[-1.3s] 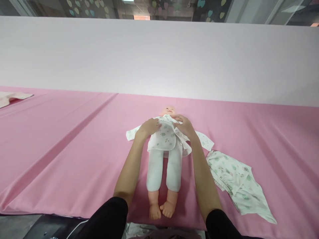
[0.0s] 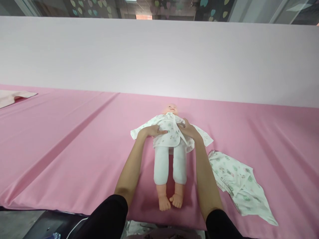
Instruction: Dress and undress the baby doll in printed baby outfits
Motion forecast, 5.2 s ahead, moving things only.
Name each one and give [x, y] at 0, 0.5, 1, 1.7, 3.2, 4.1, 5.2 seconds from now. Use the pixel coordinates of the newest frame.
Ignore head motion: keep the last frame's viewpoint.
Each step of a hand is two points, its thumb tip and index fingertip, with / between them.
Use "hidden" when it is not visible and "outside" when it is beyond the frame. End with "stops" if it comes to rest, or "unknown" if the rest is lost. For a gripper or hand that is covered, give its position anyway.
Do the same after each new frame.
baby doll: [170, 139] [171, 140] [170, 184] stops
printed baby shirt: [169, 131] [171, 132] [174, 141] [174, 141] [157, 126] [144, 130] [144, 130]
printed baby pants: [240, 184] [240, 184] [241, 184] outside [193, 185] outside [207, 217]
right hand: [176, 124]/[182, 119] [179, 127]/[182, 120] [219, 183]/[222, 172] outside/[225, 235] [195, 142]/[199, 134] [241, 220]/[232, 201] [246, 163]/[262, 172]

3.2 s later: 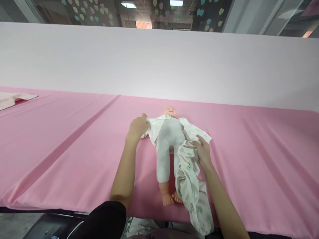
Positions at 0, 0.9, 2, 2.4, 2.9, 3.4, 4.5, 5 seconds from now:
printed baby shirt: [158, 127] [145, 132] stops
printed baby pants: [192, 183] outside [205, 210] [227, 127] [185, 165] [174, 151] [183, 144] [180, 146]
left hand: [145, 124]/[146, 119] [223, 213]/[214, 195] [164, 141]/[171, 127] [172, 69]/[181, 39] [185, 122]/[191, 115] [180, 118]/[182, 116] [183, 142]/[179, 137] [180, 121]/[182, 124]
right hand: [194, 142]/[197, 135] [230, 202]/[223, 188] [234, 155]/[249, 163] outside [198, 147]/[192, 139] [175, 140]/[183, 142] [193, 127]/[191, 130] [184, 143]/[183, 139]

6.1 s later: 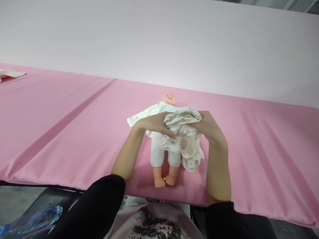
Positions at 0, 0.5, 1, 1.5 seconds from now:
printed baby pants: [183, 134] [179, 132] [176, 132] [181, 131]
left hand: [177, 137]/[184, 125] [181, 117]/[186, 112] [176, 111]/[179, 106] [176, 113]/[182, 99]
right hand: [183, 122]/[184, 122] [186, 120]/[186, 116] [176, 134]/[173, 120] [187, 120]/[175, 119]

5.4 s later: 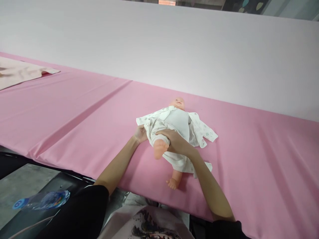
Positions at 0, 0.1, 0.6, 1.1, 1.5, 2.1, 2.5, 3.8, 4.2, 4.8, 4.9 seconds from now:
printed baby pants: [159, 133] [160, 132] [165, 139] [172, 149] [172, 146] [173, 144] [177, 141] [179, 144] stops
left hand: [149, 124]/[155, 123] [150, 123]/[156, 122] [154, 119]/[159, 122] [173, 134]/[172, 130] [166, 127]/[174, 127] [169, 128]/[170, 131] [177, 136]/[182, 130] [185, 137]/[186, 134] unknown
right hand: [159, 148]/[154, 136] [159, 151]/[153, 140] [160, 160]/[152, 151] [178, 135]/[178, 134] [179, 136]/[190, 135] [180, 147]/[175, 140] [183, 127]/[182, 125] [182, 129]/[180, 127] [178, 134]/[177, 130] [183, 130]/[181, 123] [182, 131]/[180, 124]

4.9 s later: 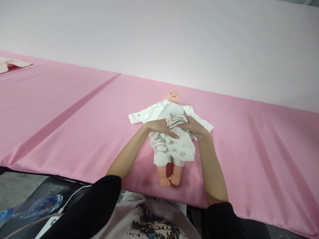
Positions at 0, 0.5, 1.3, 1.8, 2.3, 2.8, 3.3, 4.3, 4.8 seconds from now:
printed baby pants: [174, 139] [171, 137] [170, 133] [170, 133] [170, 132] [169, 136] [178, 149] [172, 150] [182, 171]
left hand: [179, 137]/[183, 129] [178, 130]/[181, 127] [173, 119]/[177, 111] [174, 123]/[178, 113] [175, 128]/[180, 117] [175, 134]/[182, 128] [176, 160]/[192, 141] [170, 148]/[180, 151] [180, 171]/[174, 175]
right hand: [176, 125]/[173, 118] [179, 129]/[177, 122] [178, 121]/[175, 115] [179, 119]/[177, 113] [180, 121]/[177, 112] [178, 137]/[173, 122] [178, 153]/[178, 144] [193, 153]/[196, 140] [193, 143]/[197, 132]

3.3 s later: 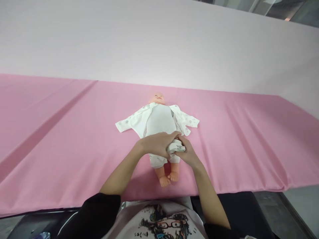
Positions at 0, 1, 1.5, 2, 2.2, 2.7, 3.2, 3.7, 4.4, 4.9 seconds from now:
baby doll: [162, 126] [160, 125] [159, 126] [160, 128] [157, 127] [156, 129] [157, 128] [158, 127] stops
printed baby pants: [172, 148] [166, 150] [179, 167] [187, 164] [183, 160] [179, 157] [180, 158] [178, 156] [180, 156] [178, 155]
left hand: [172, 158]/[183, 138] [164, 148]/[173, 149] [177, 168]/[172, 173] [182, 159]/[184, 157] [178, 154]/[180, 156] [171, 156]/[173, 154] [174, 153]/[170, 153] [176, 152]/[180, 150] [179, 154]/[184, 154] [175, 152]/[179, 152]
right hand: [172, 151]/[171, 143] [185, 148]/[186, 136] [184, 139]/[186, 128] [188, 141]/[187, 141] [187, 159]/[189, 144] [182, 159]/[184, 144] [187, 160]/[187, 149] [187, 156]/[187, 151] [185, 158]/[189, 148] [187, 160]/[184, 151]

